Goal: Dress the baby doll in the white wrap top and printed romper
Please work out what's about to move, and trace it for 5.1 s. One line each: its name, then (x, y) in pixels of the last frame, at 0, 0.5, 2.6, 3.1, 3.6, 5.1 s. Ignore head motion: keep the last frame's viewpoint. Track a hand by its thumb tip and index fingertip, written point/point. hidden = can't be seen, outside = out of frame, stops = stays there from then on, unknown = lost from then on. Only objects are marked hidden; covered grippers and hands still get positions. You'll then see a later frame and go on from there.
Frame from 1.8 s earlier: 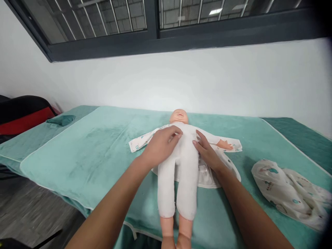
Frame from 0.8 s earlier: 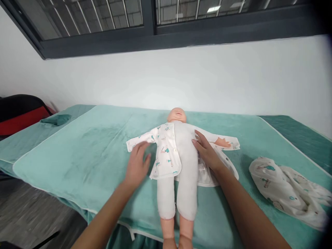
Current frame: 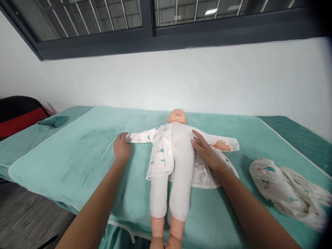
white printed wrap top: (166, 151) (171, 151) (201, 154) (199, 151) (183, 143) (176, 147)
left hand: (124, 144)/(128, 133) (156, 138)/(158, 132) (193, 134)/(196, 131) (202, 130)/(205, 129) (174, 120)/(180, 122) (157, 139)/(157, 138)
right hand: (191, 139)/(192, 130) (221, 132)/(220, 131) (230, 128)/(220, 131) (213, 141)/(207, 131) (190, 160)/(188, 161) (194, 141)/(192, 144)

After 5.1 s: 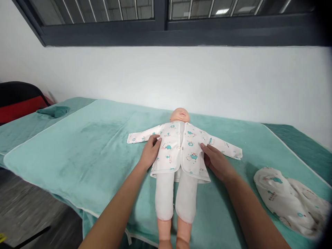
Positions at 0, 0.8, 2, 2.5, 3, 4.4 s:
baby doll: (178, 162) (179, 147) stops
white printed wrap top: (181, 148) (181, 136) stops
left hand: (161, 138)/(161, 137) (161, 137)/(162, 136) (157, 155)/(159, 145) (157, 153)/(161, 150) (153, 156)/(158, 154) (150, 160)/(151, 160)
right hand: (200, 144)/(197, 146) (198, 144)/(201, 143) (204, 164)/(206, 152) (193, 159)/(186, 148) (198, 158)/(192, 155) (233, 181)/(231, 177)

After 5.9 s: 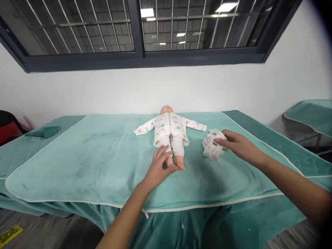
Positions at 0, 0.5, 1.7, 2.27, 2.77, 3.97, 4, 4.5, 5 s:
printed romper pants: hidden (168, 162) (187, 166) (179, 173) (172, 168) (175, 179) (175, 179) (174, 165) (179, 156)
left hand: (178, 171)/(176, 155) (175, 126)/(171, 112) (198, 148)/(192, 136) (177, 147)/(183, 138) (167, 132)/(172, 128) (185, 162)/(186, 159) (186, 162)/(186, 159) (181, 148)/(181, 144) (185, 143)/(186, 135)

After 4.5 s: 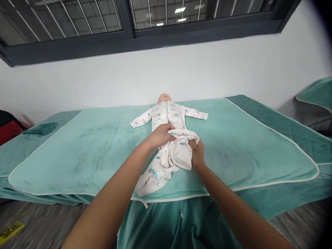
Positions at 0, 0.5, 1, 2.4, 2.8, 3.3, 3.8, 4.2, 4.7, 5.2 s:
printed romper pants: (169, 158) (174, 149) (169, 147) (163, 150) (164, 149) (164, 149) (164, 150) (167, 146) stops
left hand: (177, 139)/(177, 135) (180, 134)/(182, 125) (174, 124)/(173, 121) (171, 122)/(165, 125) (165, 121)/(161, 127) (168, 122)/(163, 126) (166, 122)/(162, 127) (171, 131)/(172, 134) (168, 126)/(170, 132) (169, 139)/(171, 134)

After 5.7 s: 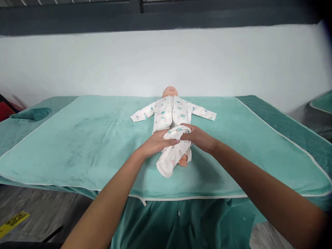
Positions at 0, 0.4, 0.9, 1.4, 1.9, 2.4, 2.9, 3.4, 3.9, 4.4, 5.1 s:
printed romper pants: (174, 148) (182, 157) (181, 170) (175, 167) (170, 159) (167, 148) (167, 147) (168, 144) (168, 144) (172, 146) (172, 146)
left hand: (179, 139)/(180, 135) (178, 150)/(176, 151) (173, 174)/(171, 170) (160, 160)/(163, 163) (155, 145)/(157, 144) (154, 131)/(157, 128) (159, 149)/(156, 158) (154, 139)/(154, 142) (154, 146)/(156, 145) (168, 128)/(166, 119) (143, 127)/(142, 128)
right hand: (177, 136)/(175, 133) (178, 144)/(175, 144) (175, 152)/(174, 151) (172, 151)/(170, 150) (171, 153)/(169, 150) (171, 142)/(172, 143) (171, 137)/(171, 140) (173, 136)/(173, 138) (174, 136)/(173, 135) (176, 126)/(179, 121) (209, 126)/(212, 128)

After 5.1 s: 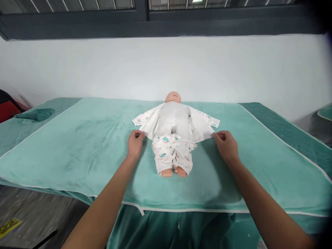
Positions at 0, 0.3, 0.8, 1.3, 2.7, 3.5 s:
printed romper pants: (173, 152) (173, 153) (173, 155) (174, 149) (175, 144) (173, 145)
left hand: (144, 133)/(143, 133) (158, 143)/(158, 141) (157, 146)/(158, 145) (158, 132)/(155, 134) (157, 118)/(155, 119) (160, 128)/(159, 123)
right hand: (212, 134)/(214, 136) (186, 142)/(187, 143) (190, 152)/(190, 145) (191, 136)/(194, 139) (191, 119)/(189, 122) (186, 129)/(185, 126)

